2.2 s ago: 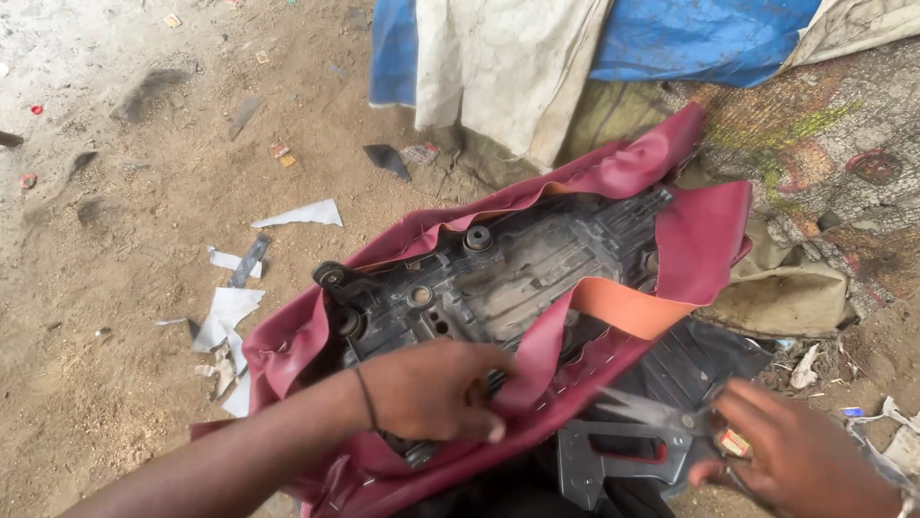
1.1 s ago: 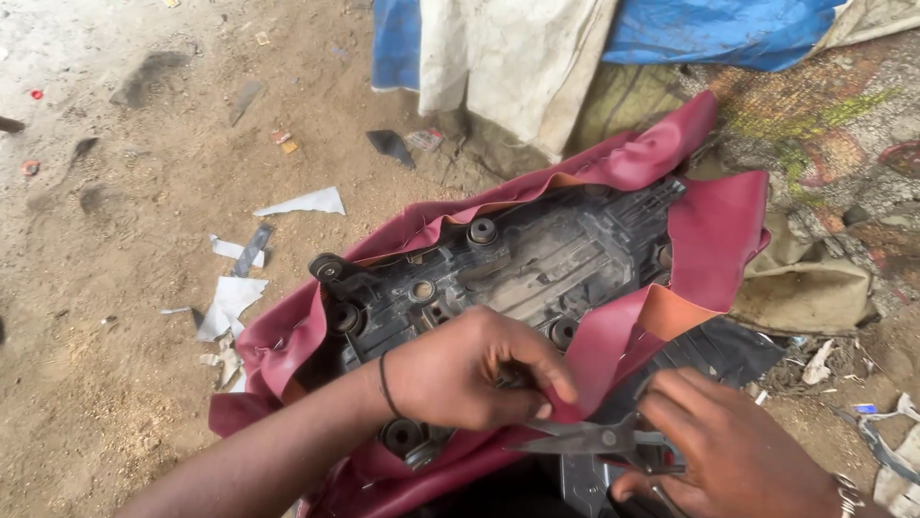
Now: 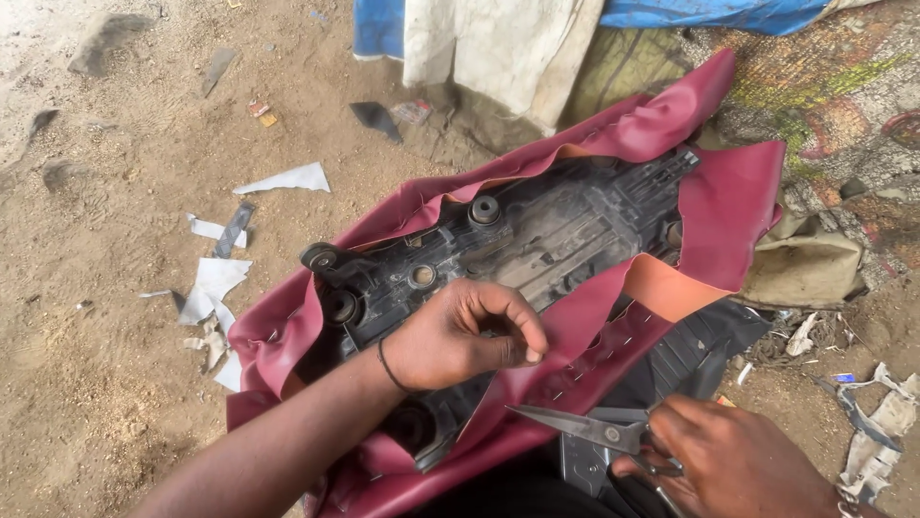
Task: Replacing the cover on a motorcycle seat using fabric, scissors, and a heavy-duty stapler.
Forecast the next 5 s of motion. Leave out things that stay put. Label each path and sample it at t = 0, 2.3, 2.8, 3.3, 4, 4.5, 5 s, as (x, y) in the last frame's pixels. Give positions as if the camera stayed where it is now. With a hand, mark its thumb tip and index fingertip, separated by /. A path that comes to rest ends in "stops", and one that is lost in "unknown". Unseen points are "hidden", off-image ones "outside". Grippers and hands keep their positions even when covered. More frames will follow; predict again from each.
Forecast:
motorcycle seat with maroon cover: (477, 285) (508, 275) (514, 279) stops
metal scissors: (612, 433) hidden hidden (627, 467) (636, 465) (643, 433) (654, 431)
long maroon and orange fabric strip: (632, 281) (617, 258) (624, 265) (622, 266) (632, 263) stops
left hand: (528, 358)/(536, 350) (552, 334)/(563, 323) (560, 342)/(574, 334) (556, 341)/(572, 328) (555, 356)/(585, 315) (549, 364)/(587, 305) (547, 366)/(587, 301)

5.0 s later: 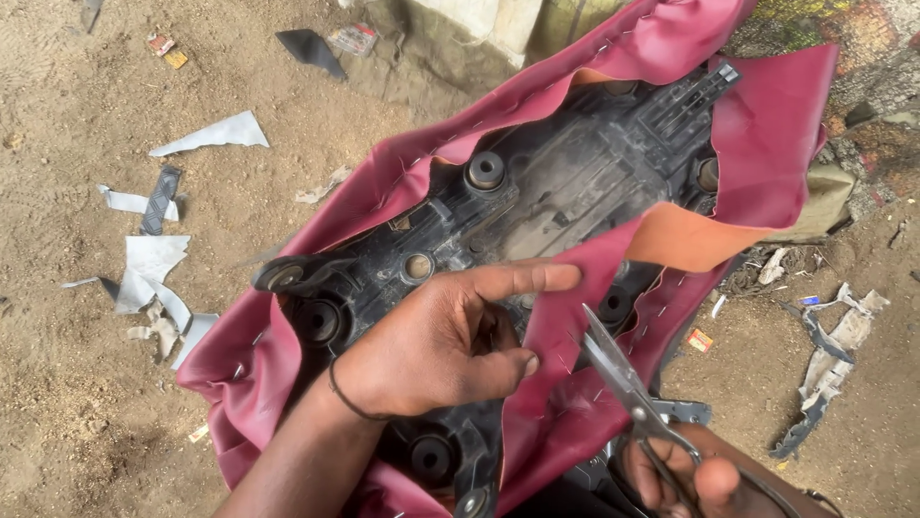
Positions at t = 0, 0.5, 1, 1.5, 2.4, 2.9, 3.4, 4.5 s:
motorcycle seat with maroon cover: (483, 255) (479, 254) (479, 256) (474, 257) (464, 256) (463, 247) (471, 245) (468, 289)
metal scissors: (640, 409) (633, 404) (637, 405) (644, 388) (680, 384) (710, 354) (639, 337) (621, 418)
long maroon and orange fabric strip: (635, 235) (637, 232) (648, 231) (642, 233) (678, 246) (603, 199) (544, 196) (635, 304)
left hand: (526, 373)/(572, 288) (526, 375)/(574, 274) (519, 392)/(567, 250) (510, 395)/(561, 251) (564, 411)/(567, 327) (553, 288)/(568, 318) (504, 265)/(522, 284) (620, 402)/(635, 404)
right hand: (747, 468)/(661, 500) (706, 453)/(665, 489) (753, 463)/(655, 492) (739, 456)/(678, 470) (765, 444)/(676, 449) (736, 409)/(706, 401) (578, 338)/(618, 318) (675, 416)/(661, 346)

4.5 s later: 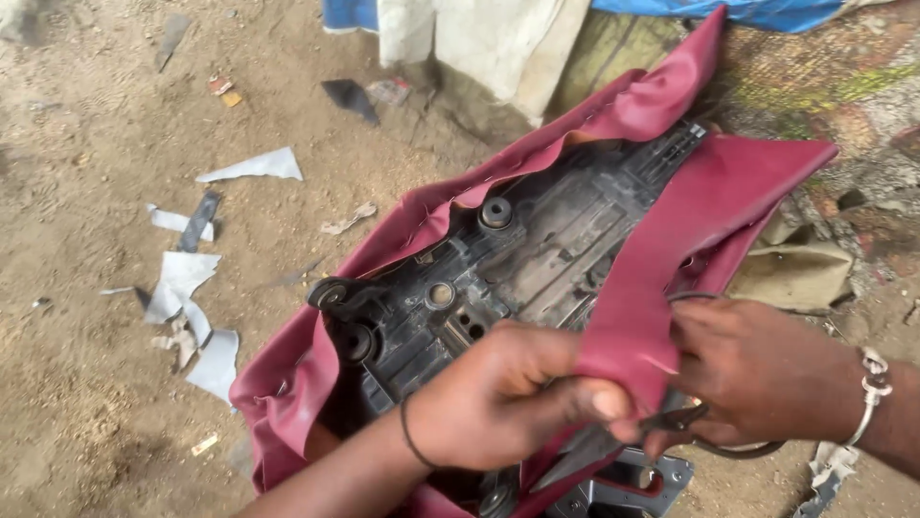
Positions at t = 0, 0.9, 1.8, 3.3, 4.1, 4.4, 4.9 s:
motorcycle seat with maroon cover: (486, 292) (482, 284) (512, 286) (535, 272) (569, 241) (523, 266) (535, 267)
metal scissors: (621, 436) (578, 460) (596, 457) (653, 392) (730, 395) (701, 427) (641, 413)
long maroon and orange fabric strip: (630, 317) (659, 294) outside (472, 164) stops
left hand: (612, 391)/(627, 398) (674, 325)/(679, 353) outside (565, 386)/(574, 367) (554, 249)/(571, 189) (587, 404)/(576, 389) (595, 401)/(598, 391)
right hand: (672, 436)/(659, 369) (631, 503)/(625, 405) outside/(669, 452) (695, 469)/(711, 378) (739, 432)/(759, 412) (717, 465)/(724, 412) (685, 452)/(693, 390)

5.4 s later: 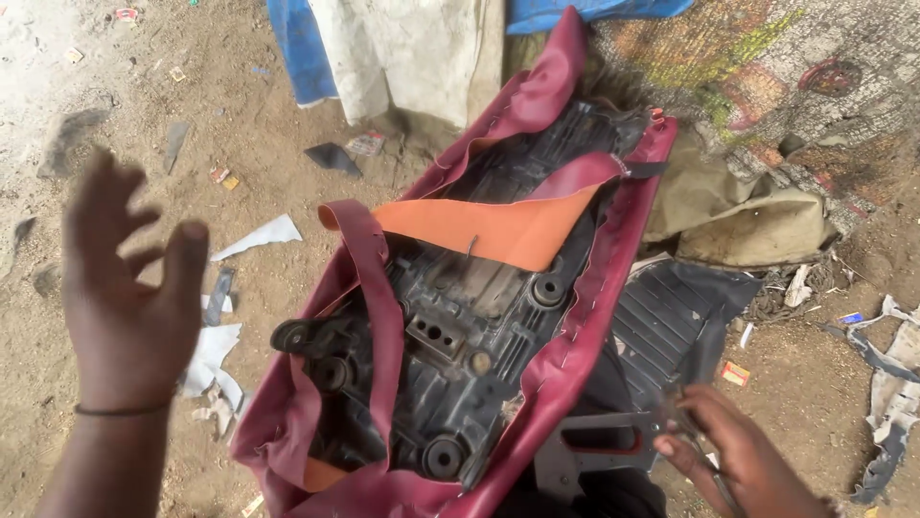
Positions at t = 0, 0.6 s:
motorcycle seat with maroon cover: (463, 305) (430, 324)
metal scissors: (687, 429) (642, 290)
long maroon and orange fabric strip: (395, 219) (361, 232)
left hand: (222, 245)/(143, 183) (262, 457)/(323, 438)
right hand: (644, 448)/(658, 430) (583, 287)/(597, 284)

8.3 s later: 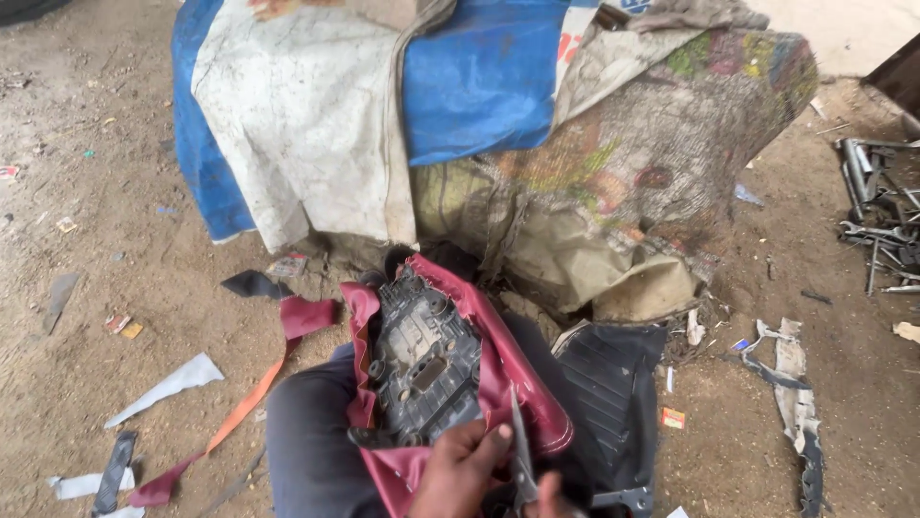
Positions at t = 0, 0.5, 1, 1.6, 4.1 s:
metal scissors: hidden hidden (524, 444) (526, 434) (591, 366)
left hand: (505, 427)/(514, 447) (506, 428)/(512, 448) (511, 429)/(515, 454) (513, 438)/(513, 465) (362, 438)/(345, 414)

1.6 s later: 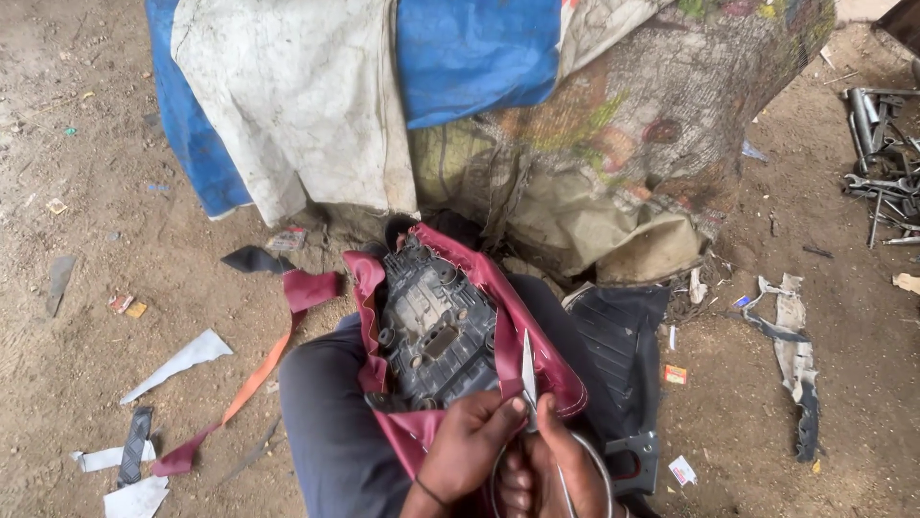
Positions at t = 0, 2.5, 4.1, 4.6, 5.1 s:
motorcycle seat with maroon cover: (443, 345) (449, 353) (379, 421) (380, 408) (375, 423)
metal scissors: (530, 403) (596, 334) hidden hidden hidden
left hand: (518, 408)/(518, 434) (366, 411)/(348, 388) (506, 470)/(500, 448) (541, 313)/(520, 282) (609, 387)/(602, 321)
right hand: (551, 395)/(522, 468) (553, 371)/(581, 365) unknown

